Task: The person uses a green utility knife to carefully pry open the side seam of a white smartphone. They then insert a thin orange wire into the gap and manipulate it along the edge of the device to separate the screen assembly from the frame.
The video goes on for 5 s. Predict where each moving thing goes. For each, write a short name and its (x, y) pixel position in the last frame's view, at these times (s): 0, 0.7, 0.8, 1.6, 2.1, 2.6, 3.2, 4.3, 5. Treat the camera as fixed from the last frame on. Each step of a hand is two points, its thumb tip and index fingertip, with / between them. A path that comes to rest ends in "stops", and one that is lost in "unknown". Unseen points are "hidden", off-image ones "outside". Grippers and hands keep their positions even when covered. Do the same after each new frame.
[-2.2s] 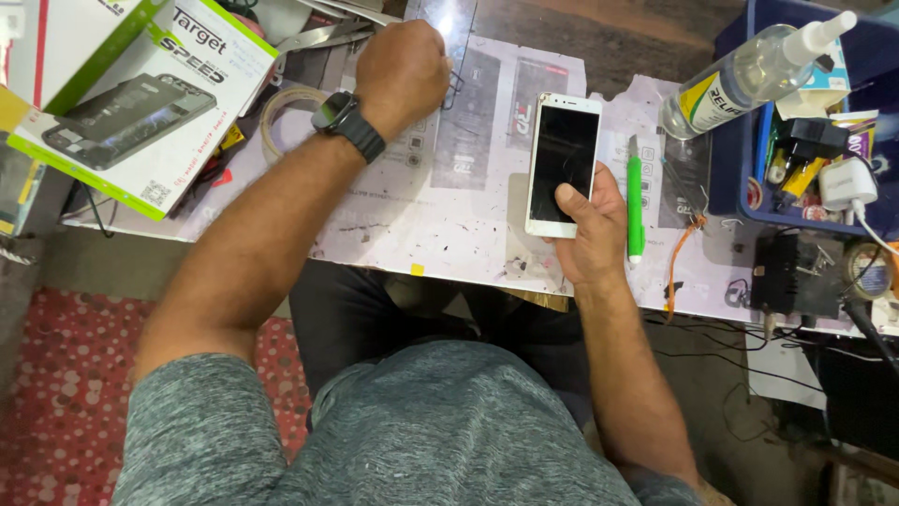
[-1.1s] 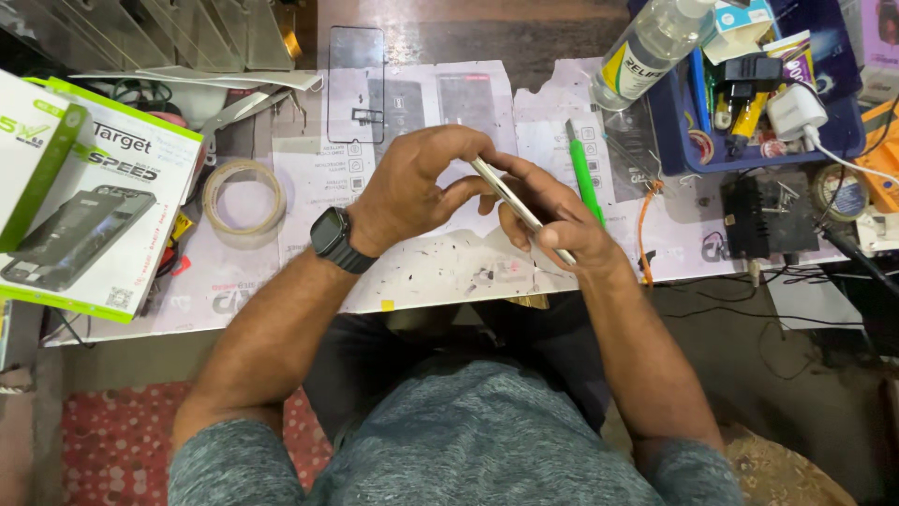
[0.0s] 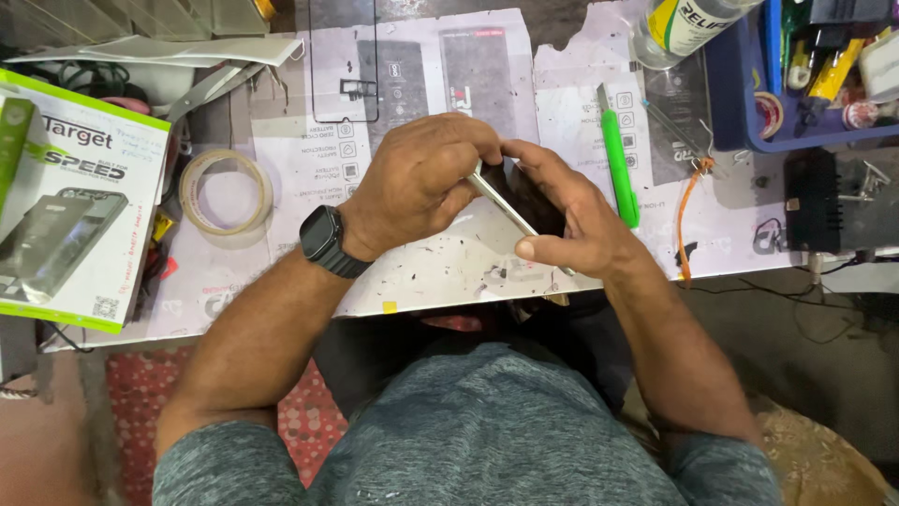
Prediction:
left hand: (476, 175)/(465, 166) (485, 180)/(475, 158) (484, 178)/(473, 159) (476, 165)/(470, 163) (476, 166)/(472, 162) (480, 169)/(474, 157) (474, 171)/(463, 171) (493, 176)/(488, 174) (546, 241)/(511, 193)
right hand: (526, 251)/(508, 147) (529, 246)/(500, 149) (528, 244)/(499, 149) (525, 238)/(497, 150) (527, 235)/(496, 153) (521, 235)/(494, 149) (527, 241)/(492, 151) (519, 232)/(496, 150) (546, 185)/(499, 143)

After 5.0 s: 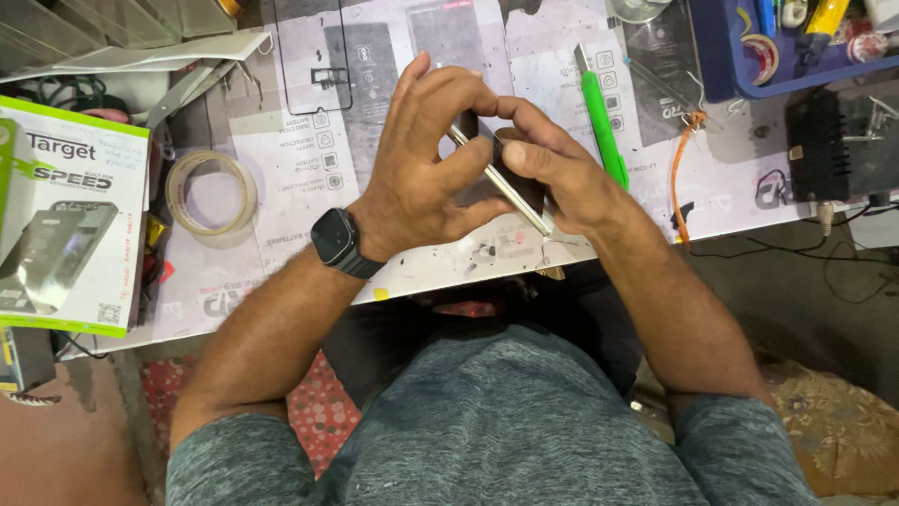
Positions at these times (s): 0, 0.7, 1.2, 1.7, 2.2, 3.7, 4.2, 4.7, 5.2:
white smartphone: (503, 171) (507, 179) (503, 147) (499, 143) (502, 144) (502, 144) (499, 148) (502, 152) (505, 159)
left hand: (526, 207)/(483, 159) (540, 220)/(487, 170) (473, 167)/(455, 50) (465, 173)/(469, 55) (427, 180)/(470, 63) (435, 164)/(478, 88) (438, 175)/(476, 102) (451, 175)/(475, 112) (450, 167)/(469, 131)
right hand: (517, 147)/(475, 110) (509, 169)/(471, 112) (497, 211)/(491, 87) (495, 209)/(503, 89) (491, 197)/(518, 89) (495, 174)/(512, 97) (496, 169)/(504, 108) (496, 179)/(497, 110) (504, 184)/(497, 118)

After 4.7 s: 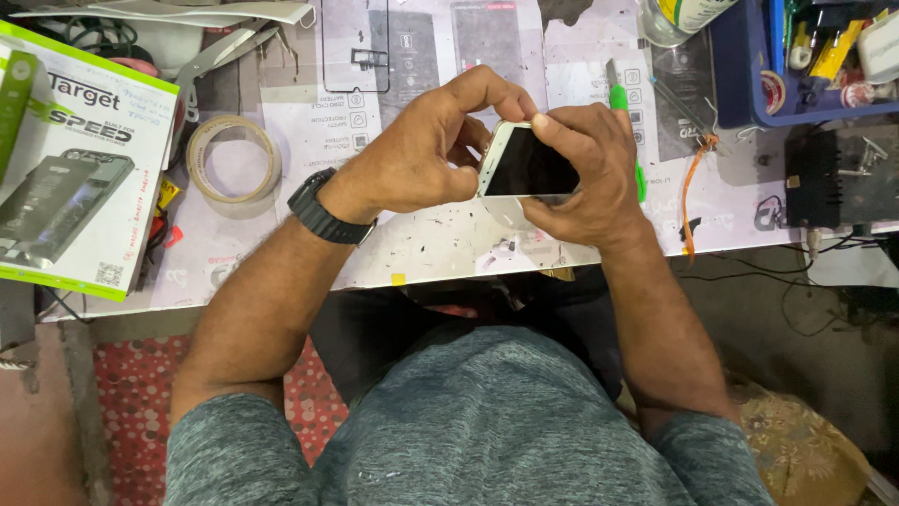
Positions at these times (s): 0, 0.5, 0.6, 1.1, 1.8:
left hand: (482, 178)/(517, 119) (480, 172)/(507, 137) (487, 167)/(502, 142) (480, 149)/(497, 142) (489, 161)/(534, 134)
right hand: (516, 189)/(538, 120) (523, 195)/(535, 128) (524, 196)/(538, 129) (526, 183)/(542, 124) (537, 177)/(554, 121)

